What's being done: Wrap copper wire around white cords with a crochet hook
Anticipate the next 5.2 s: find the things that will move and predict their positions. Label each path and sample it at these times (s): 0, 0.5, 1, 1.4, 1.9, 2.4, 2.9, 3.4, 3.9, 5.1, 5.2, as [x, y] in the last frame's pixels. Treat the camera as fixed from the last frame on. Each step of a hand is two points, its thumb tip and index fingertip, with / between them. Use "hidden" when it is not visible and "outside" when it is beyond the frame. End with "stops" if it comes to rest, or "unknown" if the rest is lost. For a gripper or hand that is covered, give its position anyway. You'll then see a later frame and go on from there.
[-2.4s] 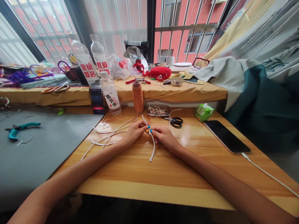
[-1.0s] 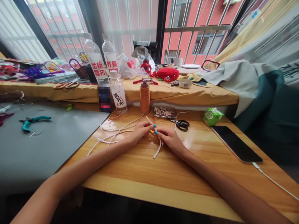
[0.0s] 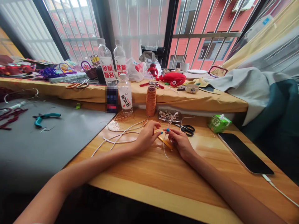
left hand: [161, 132]/[160, 127] [165, 140]/[167, 131] [161, 134]/[166, 133] [163, 134]/[164, 135] [165, 134]/[163, 135] [163, 133]/[165, 133] [162, 130]/[161, 128] [162, 130]/[161, 130] [160, 129]/[160, 129] [162, 131]/[162, 131] [162, 130]/[162, 131]
right hand: [167, 130]/[164, 130] [168, 131]/[166, 132] [167, 131]/[167, 136] [165, 132]/[166, 138] [164, 135]/[163, 140] [163, 138]/[162, 144] [163, 134]/[160, 140] stops

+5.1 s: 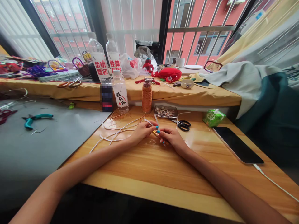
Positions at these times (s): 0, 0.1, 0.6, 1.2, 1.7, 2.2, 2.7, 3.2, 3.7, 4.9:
short white cord: [157, 128] [156, 128] [158, 128] [157, 129] [158, 129] [158, 129] [157, 129] [158, 129] [158, 127] [163, 132]
left hand: [158, 127]/[158, 127] [158, 126]/[158, 127] [158, 127]/[159, 126] [159, 126]/[159, 126] [159, 128]/[158, 127] [158, 128]/[157, 128] [159, 127]/[158, 125] [158, 125]/[156, 126] [155, 124]/[152, 119] [155, 125]/[158, 123]
right hand: [158, 131]/[156, 134] [158, 132]/[156, 134] [158, 130]/[157, 135] [158, 130]/[157, 136] [160, 129]/[159, 134] [158, 130]/[158, 137] [158, 132]/[157, 137] [160, 128]/[157, 132] [157, 132]/[156, 137] [164, 125]/[162, 129]

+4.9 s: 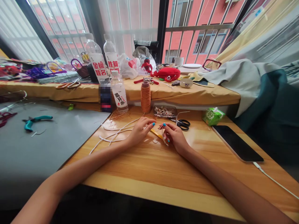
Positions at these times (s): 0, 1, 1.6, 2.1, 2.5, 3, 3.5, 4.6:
short white cord: [163, 131] [161, 130] [160, 132] [157, 133] [157, 134] [159, 131] [159, 133] [156, 131]
left hand: [154, 125]/[157, 123] [156, 132]/[163, 131] [159, 134]/[162, 133] [157, 128]/[159, 128] [158, 130]/[157, 130] [158, 130]/[160, 128] [156, 129]/[156, 129] [156, 128]/[155, 129]
right hand: [163, 125]/[161, 129] [173, 121]/[170, 119] [166, 124]/[160, 123] [160, 130]/[154, 126] [160, 130]/[155, 128] [161, 129]/[155, 127] [159, 131]/[153, 127] [157, 134]/[153, 132]

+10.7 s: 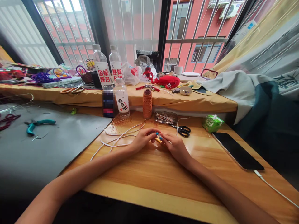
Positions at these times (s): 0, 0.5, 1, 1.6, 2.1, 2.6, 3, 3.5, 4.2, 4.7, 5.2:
short white cord: [159, 135] [160, 138] [158, 138] [159, 136] [159, 134] [162, 139] [162, 139] [163, 140] [164, 144] [162, 141] [160, 132]
thin copper wire: [142, 124] [142, 124] [146, 128] [155, 127] stops
left hand: [158, 134]/[161, 132] [158, 134]/[160, 134] [156, 135]/[158, 137] [156, 136]/[159, 136] [155, 133]/[156, 135] [157, 137]/[160, 135] [157, 138]/[160, 136] [157, 140]/[161, 137] [159, 142]/[158, 141] [158, 143]/[158, 143] [155, 135]/[157, 135]
right hand: [162, 138]/[156, 136] [162, 138]/[157, 137] [159, 141]/[156, 143] [162, 137]/[159, 139] [162, 137]/[160, 138] [162, 137]/[161, 139] [162, 136]/[162, 141] [162, 135]/[162, 141] [161, 136]/[163, 143] [160, 138]/[163, 144] [156, 144]/[156, 143]

